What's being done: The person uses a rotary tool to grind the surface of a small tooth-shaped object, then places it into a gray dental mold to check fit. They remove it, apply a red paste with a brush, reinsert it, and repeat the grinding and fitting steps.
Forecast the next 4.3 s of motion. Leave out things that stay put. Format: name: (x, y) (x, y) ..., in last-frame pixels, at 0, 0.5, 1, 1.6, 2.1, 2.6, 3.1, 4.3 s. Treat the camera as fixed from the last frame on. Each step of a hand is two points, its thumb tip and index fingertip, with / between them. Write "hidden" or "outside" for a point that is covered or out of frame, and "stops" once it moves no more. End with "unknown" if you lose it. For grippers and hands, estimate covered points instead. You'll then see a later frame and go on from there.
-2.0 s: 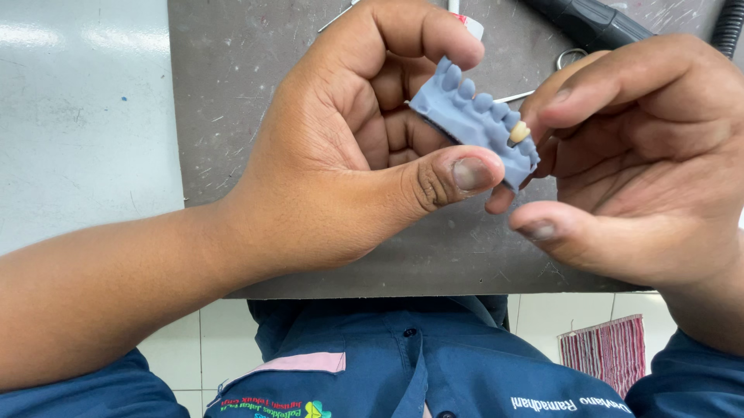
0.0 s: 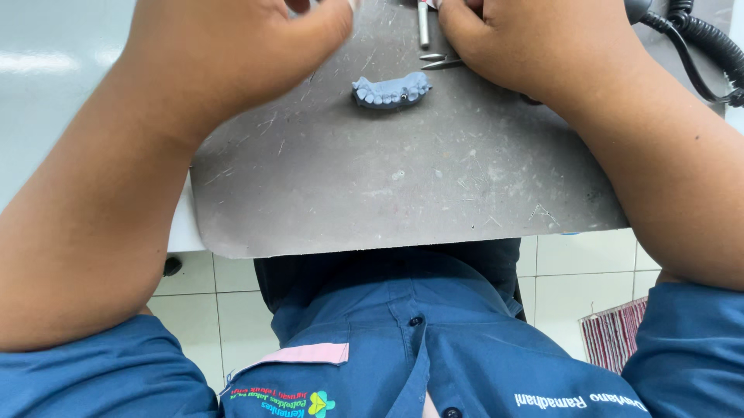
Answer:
small ivory tooth crown: hidden hidden hidden (359, 22) (375, 30) (396, 41) (421, 67) (389, 108)
red and blue articulating paper strip: hidden hidden (463, 16) (464, 12) (462, 14) (458, 21) (456, 23) (420, 96)

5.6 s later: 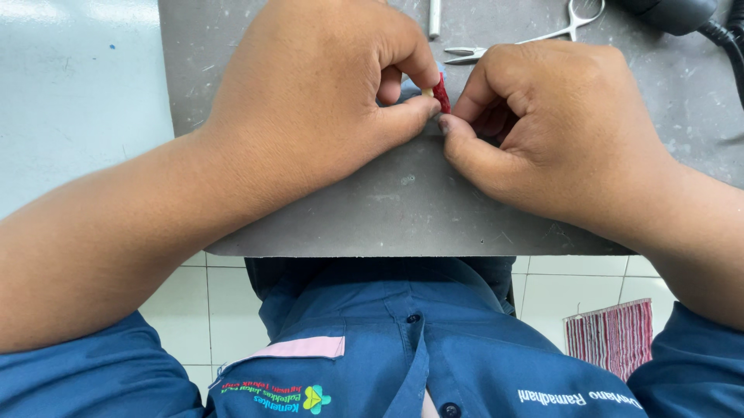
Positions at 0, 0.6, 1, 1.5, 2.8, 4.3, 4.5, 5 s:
blue-gray dental mold: (410, 88) (410, 88) (410, 88) (410, 88) (410, 88) (456, 114) (492, 95) (413, 50)
small ivory tooth crown: (428, 92) (428, 91) (425, 91) (431, 102) hidden (442, 95) (443, 89) (446, 73)
red and blue articulating paper strip: (442, 94) (442, 91) (436, 89) (442, 95) (448, 102) (462, 84) (509, 64) (466, 31)
left hand: (420, 105)/(423, 82) (426, 102)/(417, 86) (421, 101)/(409, 89) (434, 116)/(422, 97) (434, 108)/(410, 100) (436, 107)/(429, 107) (470, 107)/(465, 85) (437, 81)/(437, 7)
right hand: (454, 125)/(474, 113) (449, 124)/(467, 116) (451, 122)/(476, 111) (454, 125)/(477, 112) (462, 130)/(486, 123) (471, 137)/(485, 43) (483, 106)/(517, 43) (464, 76)/(484, 4)

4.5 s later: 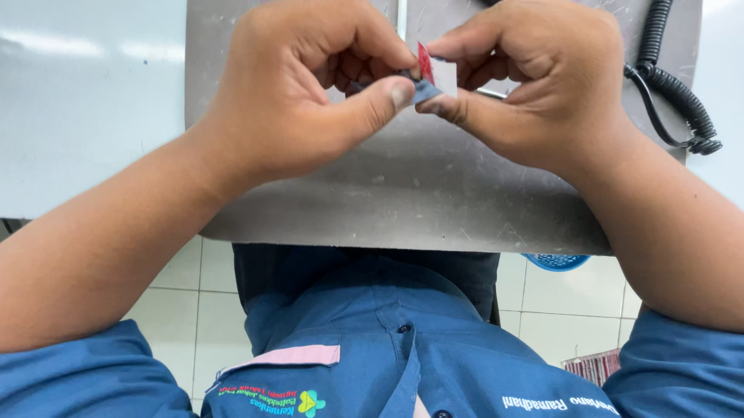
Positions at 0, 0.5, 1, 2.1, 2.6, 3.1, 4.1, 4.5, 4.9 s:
blue-gray dental mold: (421, 91) (368, 66) (375, 94) (388, 89) (390, 54) (376, 64) (356, 74) stops
small ivory tooth crown: (390, 89) (391, 79) (392, 68) hidden hidden hidden (376, 87) stops
red and blue articulating paper strip: (432, 70) (405, 49) (419, 72) (418, 99) (413, 101) (452, 39) (400, 83) (402, 80) (419, 80)
left hand: (402, 97)/(397, 81) (383, 83)/(378, 29) (389, 98)/(377, 54) (380, 105)/(383, 66) (372, 99)/(376, 61) (367, 89)/(367, 57) (362, 89)/(354, 43) (369, 68)/(366, 60) (353, 88)/(362, 59)
right hand: (423, 106)/(442, 57) (411, 86)/(421, 33) (423, 121)/(436, 63) (420, 118)/(441, 111) (421, 120)/(438, 121) (450, 63)/(469, 69) (410, 107)/(428, 79) (414, 109)/(428, 79) (420, 86)/(429, 61)

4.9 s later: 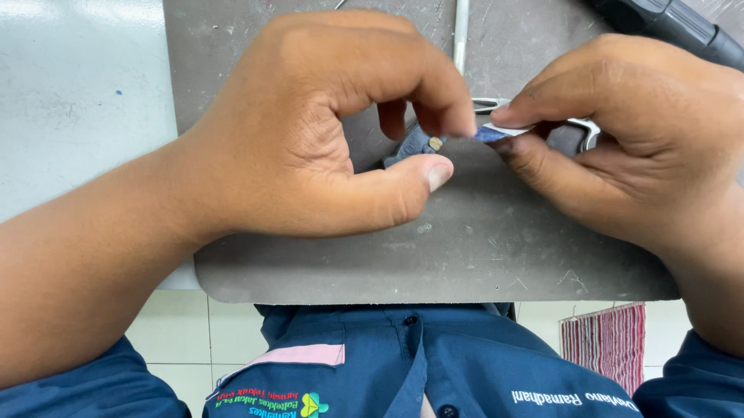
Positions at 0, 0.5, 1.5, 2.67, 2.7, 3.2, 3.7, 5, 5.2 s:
blue-gray dental mold: (412, 145) (427, 141) (452, 134) (435, 120) stops
small ivory tooth crown: (435, 144) (435, 144) (435, 144) (450, 134) (452, 132) (460, 139) (452, 139) hidden hidden
red and blue articulating paper strip: (495, 132) (475, 132) (466, 89) (461, 94) (461, 96) (459, 122) (450, 124) stops
left hand: (421, 170)/(438, 135) (437, 150)/(448, 70) (432, 123)/(402, 128) (434, 131)/(402, 125) (433, 133)/(401, 127) (433, 165)/(405, 164) (429, 165)/(401, 163) stops
right hand: (495, 138)/(515, 112) (469, 176)/(501, 148) (456, 155)/(465, 122) (464, 142)/(474, 128) (463, 141)/(475, 128) (464, 145)/(478, 123) (457, 145)/(478, 122) (457, 135)/(460, 115) (466, 146)/(471, 132)

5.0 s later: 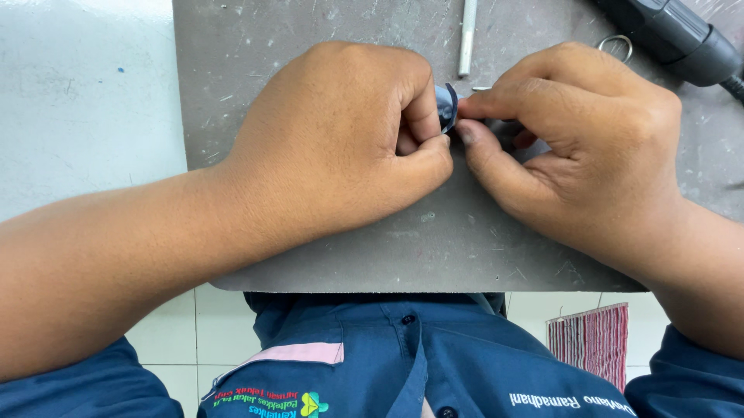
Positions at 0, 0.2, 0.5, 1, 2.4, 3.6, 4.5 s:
blue-gray dental mold: (444, 104) (444, 104) (444, 104) (444, 104) (448, 103) (513, 150) (521, 167)
small ivory tooth crown: hidden hidden hidden hidden hidden (534, 134) (516, 150)
red and blue articulating paper strip: (453, 108) (458, 106) (456, 103) (460, 103) (459, 100) (528, 110) (512, 128)
left hand: (439, 146)/(414, 147) (436, 147)/(415, 146) (435, 147)/(411, 146) (439, 145)/(415, 144) (434, 137)/(416, 138) (504, 198)/(507, 116) (507, 190)/(452, 145)
right hand: (466, 121)/(470, 99) (473, 132)/(480, 117) (463, 126)/(470, 108) (461, 122)/(481, 108) (467, 133)/(475, 120) (541, 198)/(558, 117) (514, 182)/(547, 135)

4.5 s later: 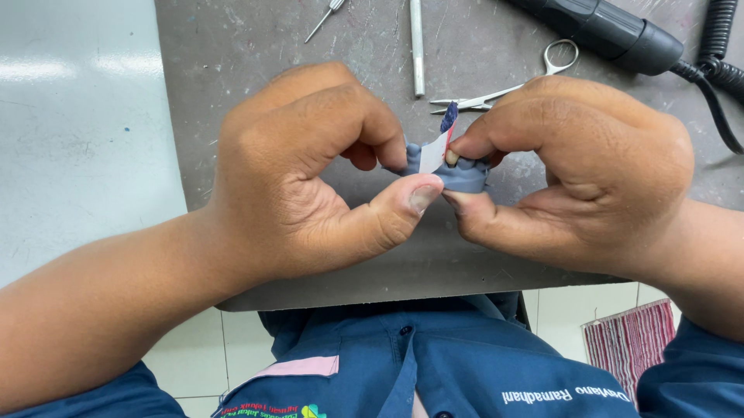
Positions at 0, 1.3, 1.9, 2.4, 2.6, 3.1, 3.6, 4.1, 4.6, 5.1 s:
blue-gray dental mold: (448, 172) (420, 135) (409, 135) (386, 144) (417, 138) stops
small ivory tooth crown: (452, 157) (455, 142) (479, 147) (494, 149) (488, 159) (462, 165) (430, 172) (402, 147) (416, 158) (420, 163)
red and blue articulating paper strip: (441, 139) (427, 37) stops
black corded rotary tool: (599, 24) (599, 24) (599, 24) (599, 24) (599, 24) (599, 24) (562, 8) outside (492, 135) (497, 140)
left hand: (434, 193)/(387, 160) (436, 187)/(427, 116) (419, 171)/(412, 128) (390, 167)/(393, 133) (421, 192)/(419, 146) (424, 218)/(440, 202) (426, 185)/(413, 171) (406, 165)/(380, 164) (413, 180)/(396, 166) (418, 184)/(399, 169)
right hand: (458, 185)/(474, 142) (457, 174)/(476, 116) (492, 149)/(482, 136) (506, 155)/(492, 139) (501, 166)/(489, 146) (461, 214)/(459, 195) (522, 46)/outside (509, 68)/(578, 35) (408, 191)/(503, 121) (415, 203)/(509, 124)

